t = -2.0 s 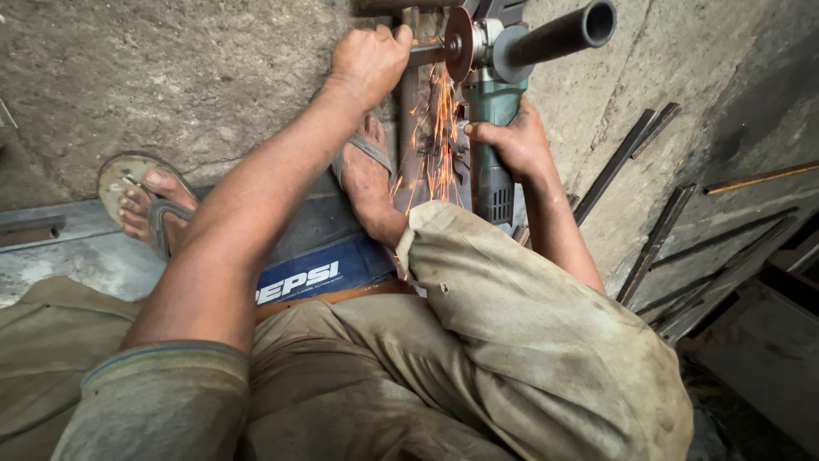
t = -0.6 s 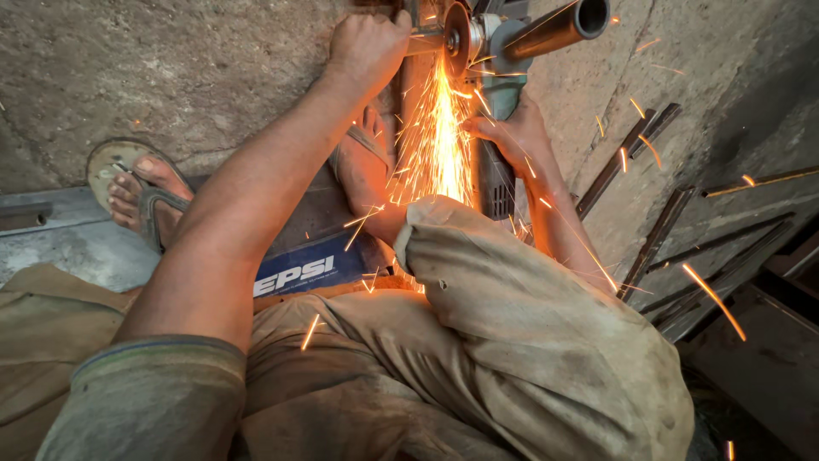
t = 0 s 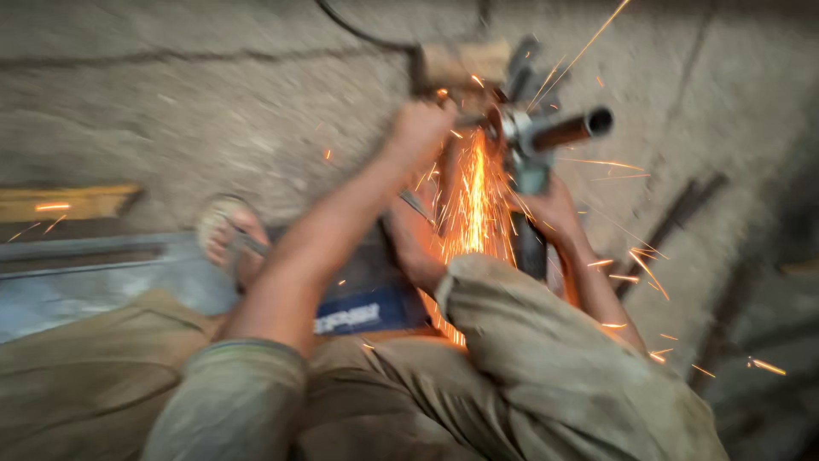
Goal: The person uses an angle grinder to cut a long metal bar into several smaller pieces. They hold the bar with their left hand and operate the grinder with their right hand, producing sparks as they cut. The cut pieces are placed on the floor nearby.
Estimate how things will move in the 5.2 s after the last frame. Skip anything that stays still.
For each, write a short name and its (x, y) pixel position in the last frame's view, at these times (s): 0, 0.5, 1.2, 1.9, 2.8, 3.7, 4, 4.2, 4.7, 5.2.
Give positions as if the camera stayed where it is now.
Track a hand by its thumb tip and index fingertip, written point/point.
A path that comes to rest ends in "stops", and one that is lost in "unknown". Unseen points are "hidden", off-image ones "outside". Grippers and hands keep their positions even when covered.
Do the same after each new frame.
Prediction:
green angle grinder: (529, 166) (526, 208) (529, 205) (529, 203) (517, 197) (526, 181) (523, 181) (524, 179) (524, 179) (514, 188)
square metal tube bar: (461, 122) (478, 122) (472, 128) (478, 126) (468, 135) (458, 136) stops
left hand: (439, 126)/(441, 113) (439, 117)/(443, 104) (440, 152)/(427, 122) (446, 153)/(421, 125) (450, 157)/(432, 132) (450, 154)/(432, 133) (449, 147)/(432, 132) stops
right hand: (508, 198)/(519, 175) (506, 223)/(521, 201) (507, 225)/(522, 204) (505, 224)/(521, 199) (497, 218)/(513, 194) (498, 210)/(512, 186) (495, 208)/(513, 182) (496, 208)/(514, 182) (499, 207)/(508, 185) (496, 215)/(510, 193)

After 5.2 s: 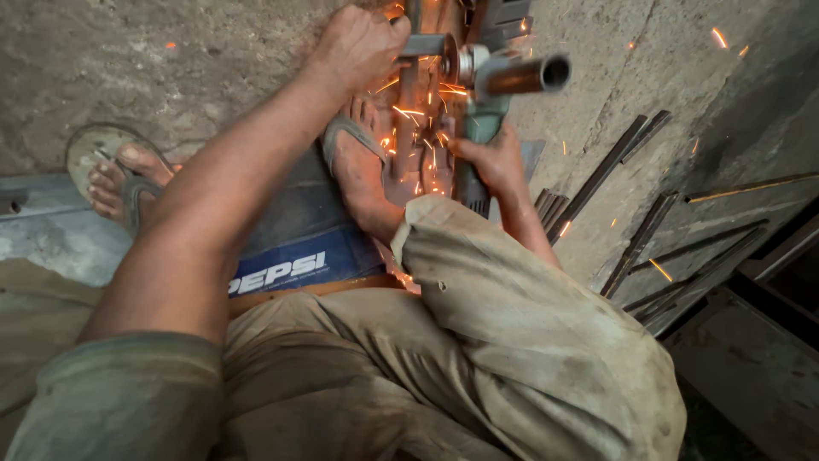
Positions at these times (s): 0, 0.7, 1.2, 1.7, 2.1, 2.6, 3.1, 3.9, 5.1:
green angle grinder: (482, 118) (558, 157) (549, 145) (542, 126) (535, 146) (547, 145) (551, 148) (560, 143) (560, 143)
square metal tube bar: (417, 46) outside outside stops
short square metal tube piece: hidden (457, 66) (457, 66) (457, 66) (457, 66) (457, 66) (457, 66) (477, 47) (440, 85)
short square metal tube piece: (491, 16) (491, 16) (491, 16) (491, 16) (491, 16) (491, 16) (491, 16) (491, 16) (428, 93)
bunch of short square metal tubes: hidden (521, 97) (521, 97) (521, 97) (521, 97) (521, 97) (521, 97) (510, 111) (498, 70)
left hand: (402, 62)/(390, 38) (148, 0)/outside (478, 218)/(490, 211) (471, 205)/(475, 189) (472, 221)/(460, 167) (392, 6)/outside (311, 21)/outside (446, 81)/(445, 77) (408, 91)/(421, 65)
right hand: (460, 148)/(477, 123) (543, 165)/(533, 150) (532, 149)/(518, 142) (522, 135)/(506, 125) (512, 157)/(509, 143) (519, 153)/(530, 149) (530, 153)/(542, 158) (485, 120)/(486, 95) (464, 102)/(492, 47)

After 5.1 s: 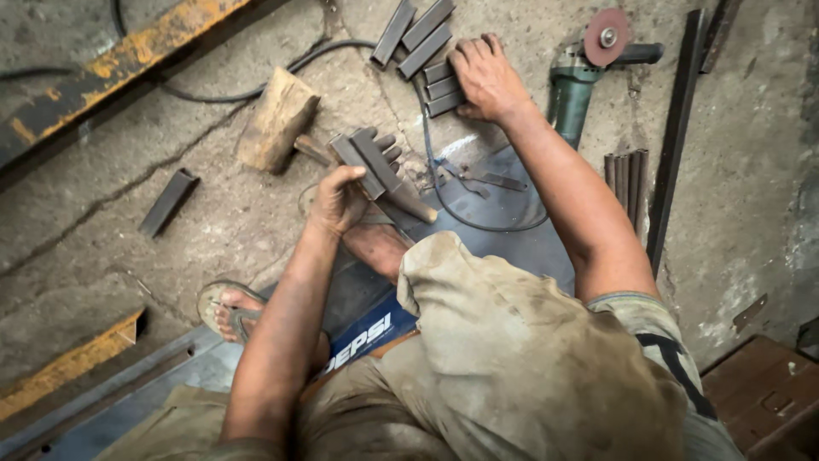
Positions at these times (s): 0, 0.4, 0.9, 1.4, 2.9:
short square metal tube piece: (356, 168) (359, 172) (339, 209) (306, 230) (288, 210)
short square metal tube piece: (376, 161) (379, 162) (361, 200) (330, 216) (304, 194)
bunch of short square metal tubes: (444, 88) (453, 103) (380, 198) (350, 211) (331, 184)
bunch of short square metal tubes: (417, 33) (417, 33) (417, 33) (404, 44) (491, 47)
left hand: (360, 170)/(374, 132) (369, 171)/(382, 131) (329, 203)/(377, 160) (294, 223)/(344, 169) (254, 201)/(297, 151)
right hand: (461, 112)/(453, 53) (444, 134)/(475, 94) (417, 152)/(421, 93) (428, 61)/(400, 15) (453, 60)/(512, 33)

